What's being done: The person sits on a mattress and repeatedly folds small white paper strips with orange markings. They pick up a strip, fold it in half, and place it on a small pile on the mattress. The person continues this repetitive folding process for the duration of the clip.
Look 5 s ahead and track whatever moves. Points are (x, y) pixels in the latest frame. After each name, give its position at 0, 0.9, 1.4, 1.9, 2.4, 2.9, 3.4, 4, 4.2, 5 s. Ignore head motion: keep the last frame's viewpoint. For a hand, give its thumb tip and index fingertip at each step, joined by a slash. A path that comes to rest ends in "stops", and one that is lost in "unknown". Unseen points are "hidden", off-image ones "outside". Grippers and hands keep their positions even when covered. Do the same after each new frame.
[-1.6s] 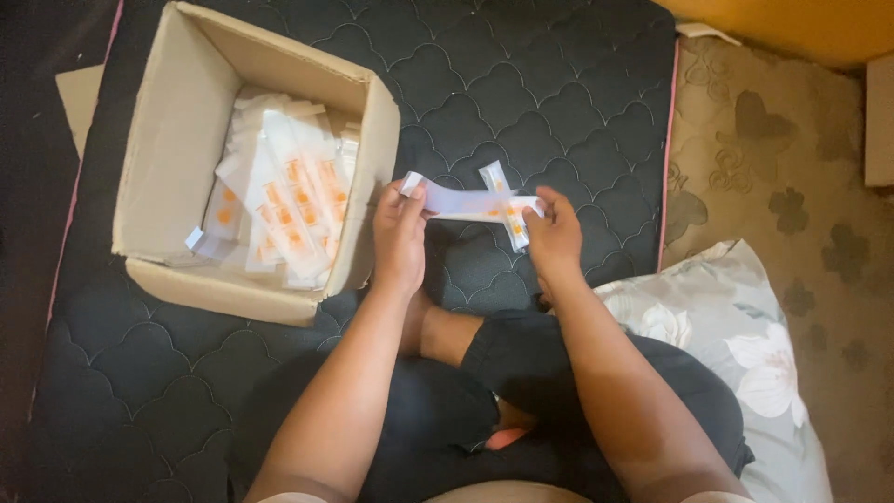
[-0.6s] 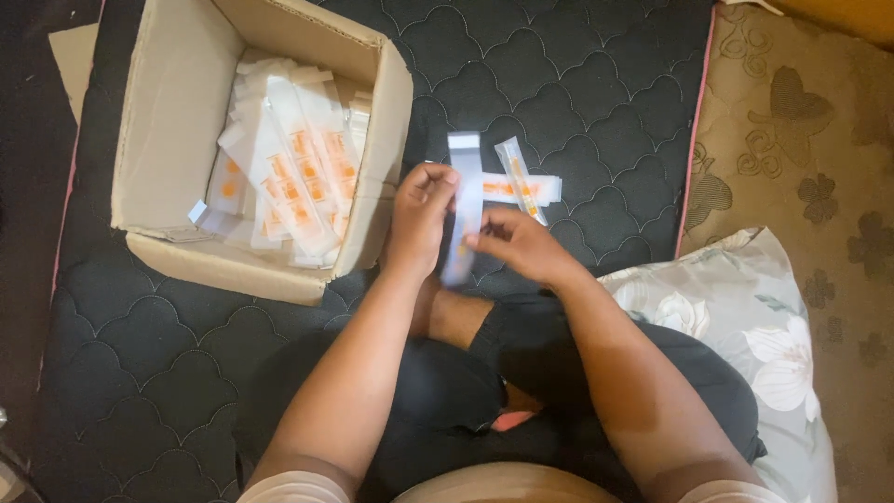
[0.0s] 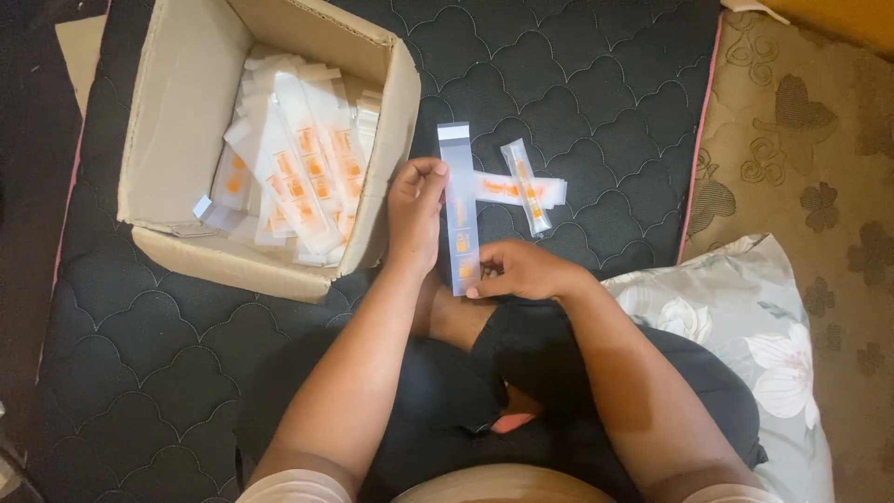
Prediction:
translucent white strip with orange markings: (461, 210) (466, 208) (488, 208) (519, 184) (522, 172) (518, 169) (518, 164) (516, 161) (508, 156) (500, 205)
left hand: (445, 164)/(444, 169) (449, 164)/(452, 165) (454, 167)/(476, 170) (494, 198)/(495, 202) (444, 184)/(445, 189) (436, 175)/(440, 180) (436, 165)/(441, 166) (434, 163)/(441, 162) (434, 164)/(441, 163) (492, 191)/(497, 187)
right hand: (469, 296)/(465, 286) (461, 274)/(457, 275) (474, 243)/(464, 250) (520, 188)/(505, 202) (585, 169)/(560, 148) (591, 169)/(569, 144) (592, 167)/(570, 143) (590, 169)/(572, 148) (593, 172)/(590, 150) (517, 194)/(510, 210)

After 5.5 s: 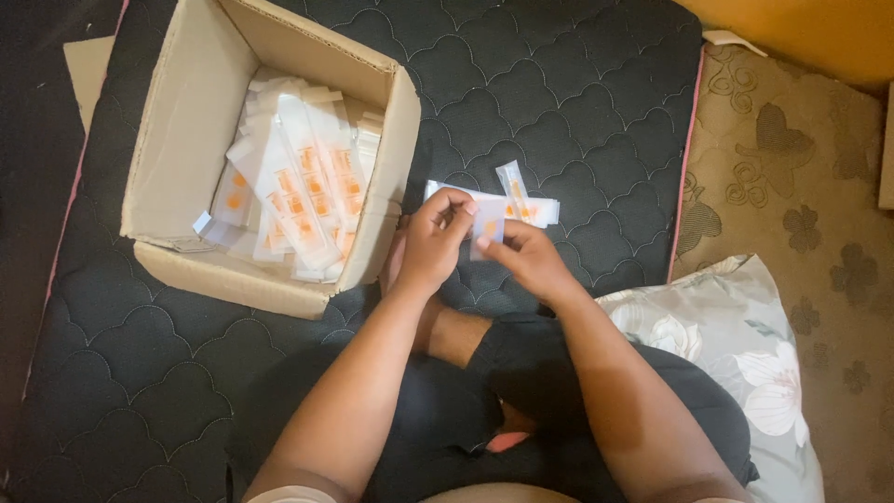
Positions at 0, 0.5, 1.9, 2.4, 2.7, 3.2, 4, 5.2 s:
translucent white strip with orange markings: (487, 231) (470, 248) (467, 253) (466, 255) (475, 251) (516, 214) (517, 205) (505, 202)
left hand: (472, 206)/(476, 210) (440, 185)/(442, 192) (435, 181)/(438, 189) (435, 181)/(438, 189) (439, 185)/(448, 181) (507, 231)/(492, 225) (468, 217)/(469, 212) (449, 205)/(446, 206)
right hand: (477, 242)/(475, 243) (468, 295)/(461, 289) (465, 309)/(460, 304) (465, 311)/(459, 305) (469, 300)/(460, 292) (501, 215)/(499, 206) (533, 203)/(524, 199) (583, 195)/(567, 200)

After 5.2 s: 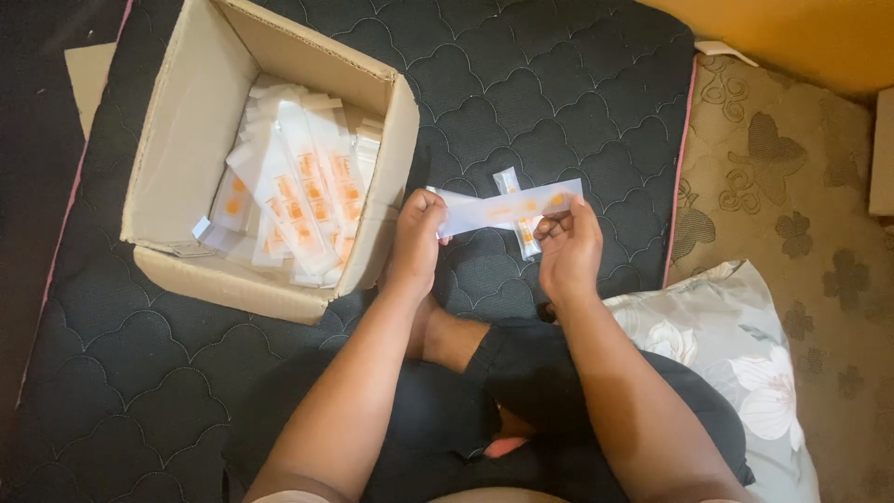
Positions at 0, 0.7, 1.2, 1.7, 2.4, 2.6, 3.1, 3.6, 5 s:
translucent white strip with orange markings: (503, 208) (501, 202) (504, 201) (517, 201) (540, 205) (540, 203) (543, 202) (541, 208) (491, 193)
left hand: (447, 211)/(444, 212) (447, 212)/(444, 211) (458, 213)/(458, 208) (470, 220)/(471, 214) (482, 233)/(488, 224) (483, 233)/(487, 224) (494, 235)/(487, 222) (490, 232)/(486, 223) (442, 195)/(431, 186)
right hand: (579, 201)/(563, 207) (569, 201)/(555, 198) (544, 203)/(533, 206) (522, 208)/(510, 219) (529, 204)/(503, 214) (525, 206)/(504, 218) (532, 205)/(512, 216) (535, 211)/(516, 192) (562, 202)/(554, 209)

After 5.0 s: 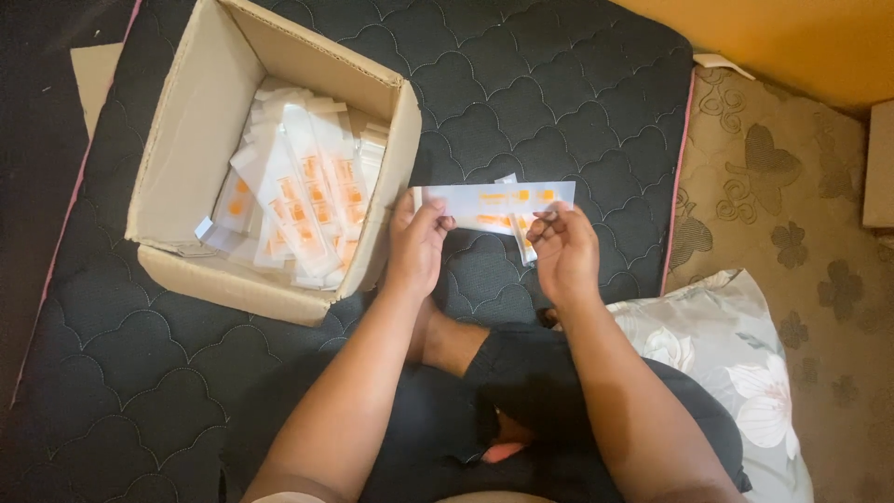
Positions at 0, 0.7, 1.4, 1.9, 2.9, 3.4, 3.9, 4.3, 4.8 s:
translucent white strip with orange markings: (493, 198) (483, 199) (499, 219) (481, 227) (462, 226) (494, 231) (507, 211) (504, 209) (500, 209)
left hand: (444, 200)/(434, 190) (432, 199)/(430, 190) (479, 213)/(479, 210) (468, 212)/(470, 211) (446, 196)/(448, 197) (459, 203)/(468, 208) (466, 220)/(470, 225) (428, 205)/(433, 208) (427, 202)/(434, 203)
right hand: (563, 209)/(554, 215) (553, 213)/(546, 206) (505, 228)/(499, 236) (487, 241)/(485, 250) (460, 309)/(455, 299) (481, 240)/(476, 246) (530, 217)/(520, 225) (570, 204)/(551, 187) (567, 206)/(547, 190)

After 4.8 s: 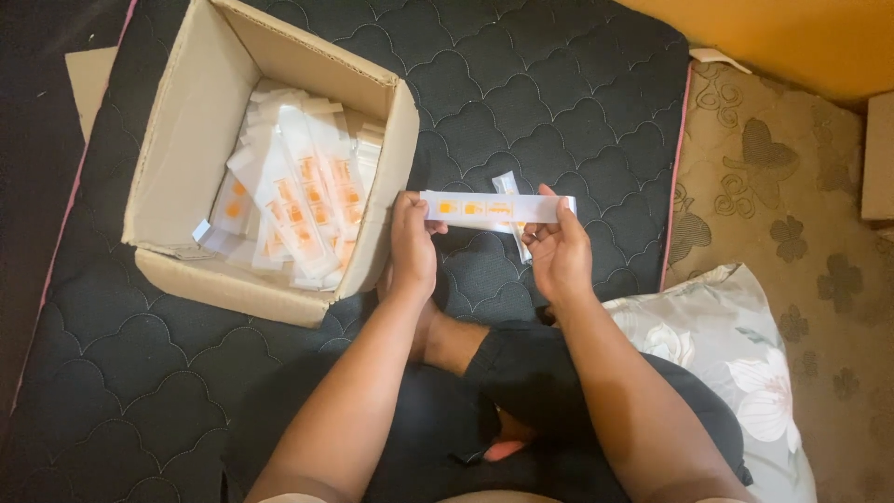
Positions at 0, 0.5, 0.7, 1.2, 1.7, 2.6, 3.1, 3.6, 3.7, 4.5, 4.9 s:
translucent white strip with orange markings: (497, 208) (498, 210) (498, 213) (505, 233) (527, 253) (529, 263) (503, 264) (523, 261) (506, 251) (492, 223) (494, 224)
left hand: (424, 202)/(431, 203) (424, 205)/(433, 206) (423, 207)/(432, 208) (431, 236)/(435, 234) (446, 256)/(450, 253) (448, 256)/(445, 249) (486, 226)/(489, 235) (512, 224)/(515, 231) (504, 210)/(508, 215) (476, 151)/(481, 158) (475, 151)/(480, 159)
right hand: (565, 204)/(545, 188) (563, 207)/(546, 194) (558, 210)/(546, 201) (556, 221)/(558, 216) (590, 256)/(588, 242) (592, 270)/(596, 256) (546, 249)/(549, 233) (539, 236)/(536, 236) (521, 246)/(523, 240) (496, 280)/(493, 270) (504, 282)/(497, 272)

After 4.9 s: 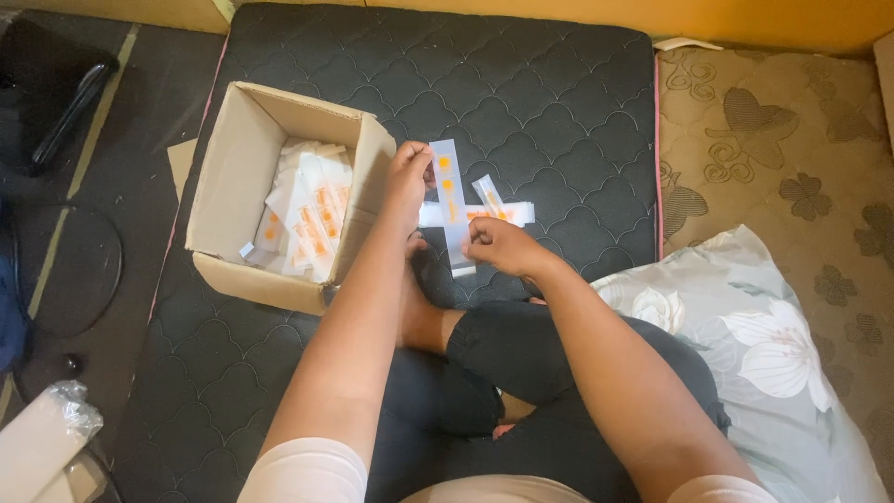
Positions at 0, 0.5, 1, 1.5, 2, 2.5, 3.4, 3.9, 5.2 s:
translucent white strip with orange markings: (453, 207) (462, 214) (470, 205) (458, 189) (457, 189) (459, 189) (463, 209) (472, 219) (486, 268)
left hand: (428, 151)/(432, 156) (424, 178)/(438, 187) (433, 225)/(427, 225) (404, 204)/(403, 204) (403, 205)/(405, 204) (404, 205)/(406, 205) (399, 230)/(399, 229) (402, 239)/(402, 233) (395, 243)/(392, 250)
right hand: (469, 254)/(463, 247) (455, 241)/(457, 242) (465, 218)/(469, 222) (518, 175)/(500, 188) (519, 176)/(500, 188) (522, 177)/(507, 186) (535, 192)/(519, 197) (550, 216)/(537, 216) (583, 251)/(560, 245)

